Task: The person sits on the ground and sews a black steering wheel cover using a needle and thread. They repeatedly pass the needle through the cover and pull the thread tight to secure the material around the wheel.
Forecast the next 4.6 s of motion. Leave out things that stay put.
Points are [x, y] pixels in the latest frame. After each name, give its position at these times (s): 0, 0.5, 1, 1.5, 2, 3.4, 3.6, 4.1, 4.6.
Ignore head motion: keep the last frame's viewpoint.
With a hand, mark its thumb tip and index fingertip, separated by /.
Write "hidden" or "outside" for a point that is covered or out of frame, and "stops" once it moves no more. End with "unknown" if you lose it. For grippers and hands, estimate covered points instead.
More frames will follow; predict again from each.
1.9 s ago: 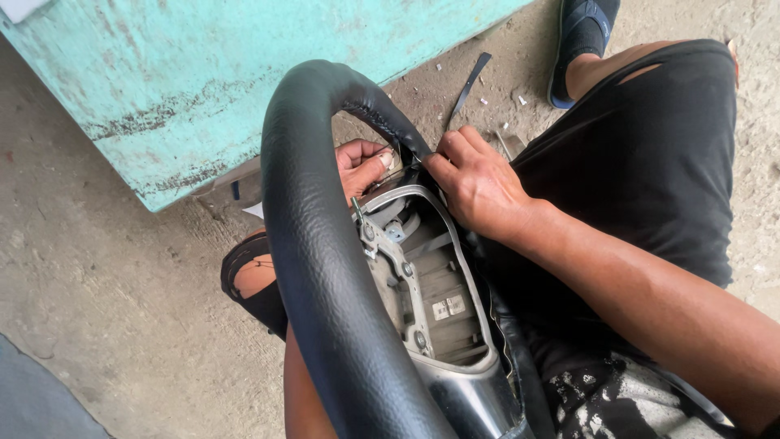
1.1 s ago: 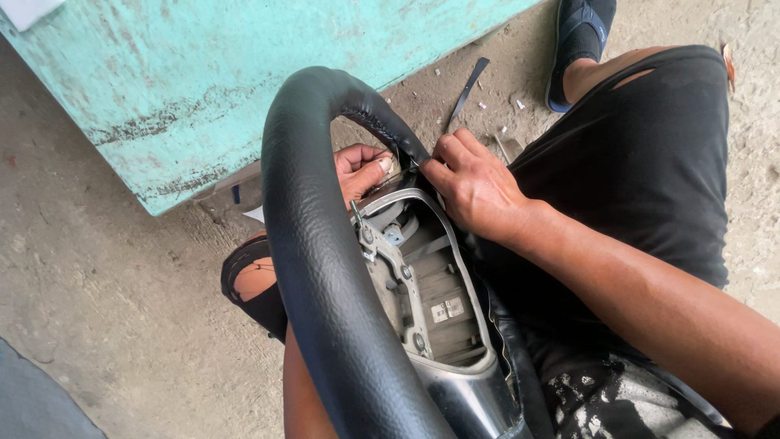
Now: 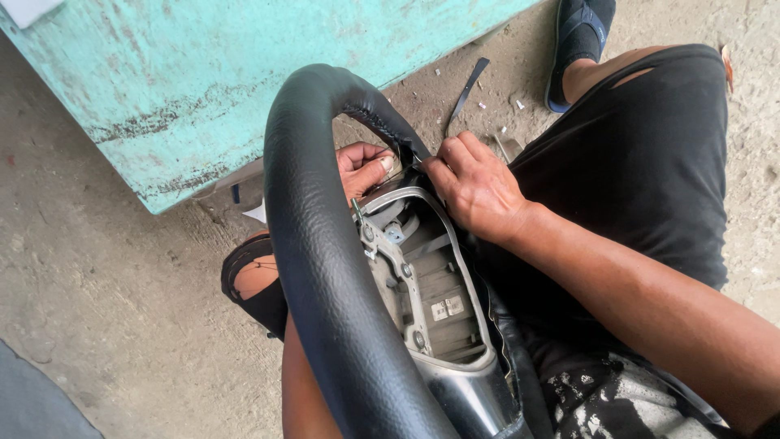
steering wheel with black leather cover: [390, 271] [393, 300] [417, 304] [409, 291] [404, 296] [402, 282] [406, 279] stops
curved needle with black thread: [416, 160] [424, 209] [448, 219] [446, 186] [431, 178] hidden outside stops
left hand: [395, 159]/[399, 157] [394, 195]/[400, 195] [407, 196]/[408, 194] [407, 180]/[412, 180] [386, 179]/[389, 189] [395, 161]/[395, 163] [395, 159]/[396, 160] [403, 155]/[403, 159] [399, 155]/[404, 158]
right hand: [442, 179]/[431, 163] [437, 212]/[427, 194] [448, 208]/[457, 201] [436, 179]/[448, 178] [426, 172]/[422, 157] [713, 125]/[766, 82] [474, 161]/[472, 124] [432, 157]/[440, 151] [418, 150]/[433, 137]

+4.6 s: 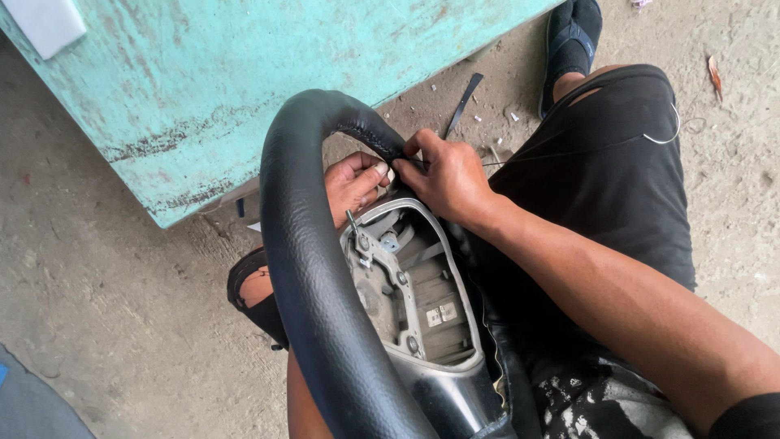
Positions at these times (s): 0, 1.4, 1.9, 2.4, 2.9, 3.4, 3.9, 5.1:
left hand: [381, 169]/[387, 172] [384, 172]/[386, 171] [386, 175]/[390, 174] [398, 177]/[386, 177] [387, 176]/[386, 176] [389, 172]/[389, 176] [388, 168]/[396, 172] [225, 341]/[219, 332]
right hand: [397, 164]/[411, 153] [422, 179]/[420, 165] [429, 181]/[423, 171] [405, 171]/[418, 157] [411, 165]/[421, 165] [405, 149]/[423, 172] [413, 156]/[430, 174] [474, 210]/[480, 209]

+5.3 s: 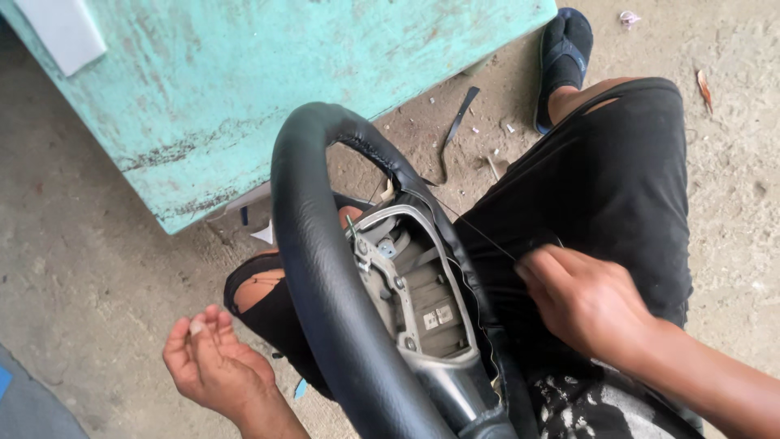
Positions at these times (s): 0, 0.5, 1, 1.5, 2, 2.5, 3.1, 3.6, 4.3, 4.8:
curved needle with black thread: [551, 240] [667, 303] [739, 342] [487, 202] [391, 161] [387, 162] [386, 163] [387, 163] [379, 163] [373, 166]
left hand: [203, 320]/[193, 312] [365, 176]/[369, 177] [390, 172]/[378, 163] [377, 186]/[380, 182] [381, 180]/[383, 180] [375, 181]/[381, 180] [373, 184]/[384, 179] [373, 185]/[384, 180] [369, 190]/[379, 182] [369, 189]/[378, 176]
right hand: [527, 278]/[537, 275] [658, 328]/[644, 297] [719, 316]/[689, 316] [511, 213]/[507, 196] [410, 169]/[420, 167] [406, 177]/[415, 172] [405, 176]/[415, 174] [402, 175]/[415, 172] [399, 174]/[410, 169] [405, 173]/[417, 168]

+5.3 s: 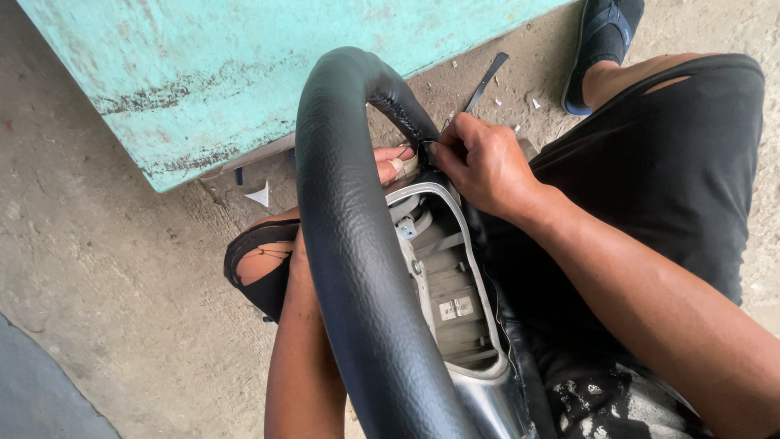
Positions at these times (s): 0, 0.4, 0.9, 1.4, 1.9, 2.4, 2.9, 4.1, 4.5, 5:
curved needle with black thread: [414, 145] [412, 149] [416, 148] [409, 152] hidden hidden hidden [216, 347] [264, 279] [282, 312]
left hand: [396, 167]/[406, 151] [394, 170]/[405, 158] [385, 163]/[388, 149] [403, 157]/[398, 160] [398, 170]/[392, 181] [355, 174]/[349, 164] [258, 391]/[264, 396] [203, 364]/[225, 360] [240, 304]/[260, 306] [268, 338]/[286, 338]
right hand: [434, 150]/[450, 146] [428, 153]/[439, 143] [435, 157]/[437, 144] [426, 154]/[431, 146] [487, 111]/[490, 107] [555, 87]/[560, 81] [559, 72]/[564, 70] [426, 169]/[419, 166] [438, 169]/[441, 150] [419, 162]/[416, 160]

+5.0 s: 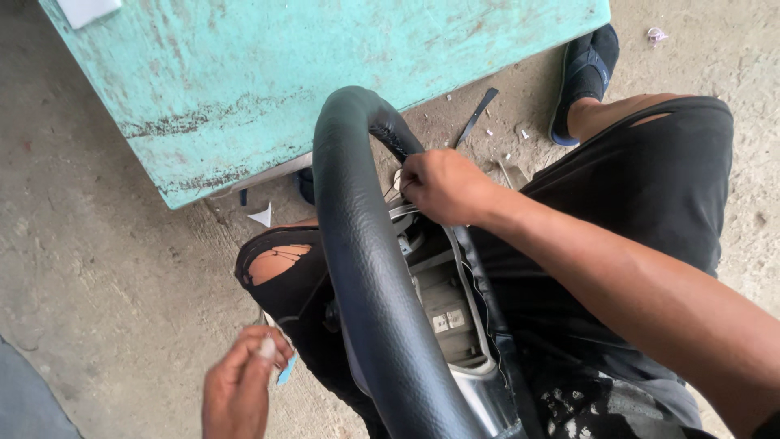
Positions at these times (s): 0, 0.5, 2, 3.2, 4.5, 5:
curved needle with black thread: [283, 321] [300, 325] [395, 188] [199, 181] [377, 171] [387, 174]
left hand: [269, 345]/[286, 345] [292, 347]/[310, 357] [390, 187]/[389, 182] [191, 187]/[199, 170] [366, 180]/[374, 187] [369, 194]/[363, 163]
right hand: [412, 185]/[409, 183] [404, 191]/[405, 189] [492, 129]/[489, 106] [494, 122]/[492, 101] [395, 151]/[382, 152] [396, 157]/[386, 152]

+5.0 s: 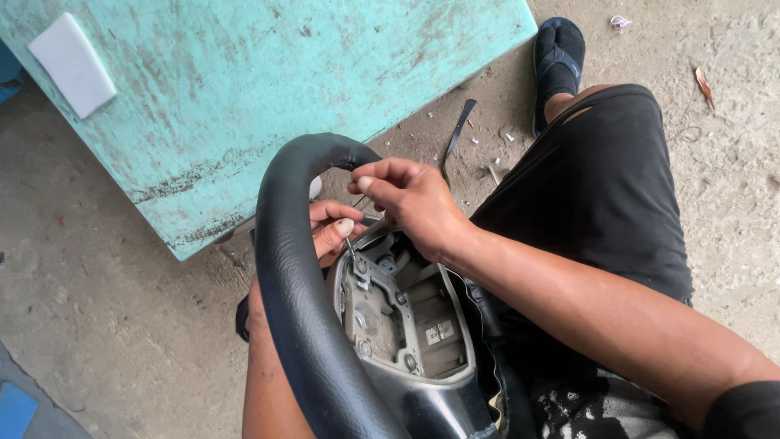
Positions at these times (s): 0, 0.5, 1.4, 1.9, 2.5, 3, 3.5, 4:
curved needle with black thread: [361, 199] [549, 170] [502, 197] [399, 193] [395, 208] [402, 206] [401, 206] [397, 201]
left hand: [340, 221]/[334, 193] [333, 200]/[345, 196] [362, 191]/[372, 195] [382, 202]/[388, 212] [378, 195]/[385, 205] stops
right hand: [365, 183]/[357, 180] [591, 192]/[577, 176] [523, 199]/[522, 199] [423, 207]/[413, 197] [420, 212]/[404, 202] stops

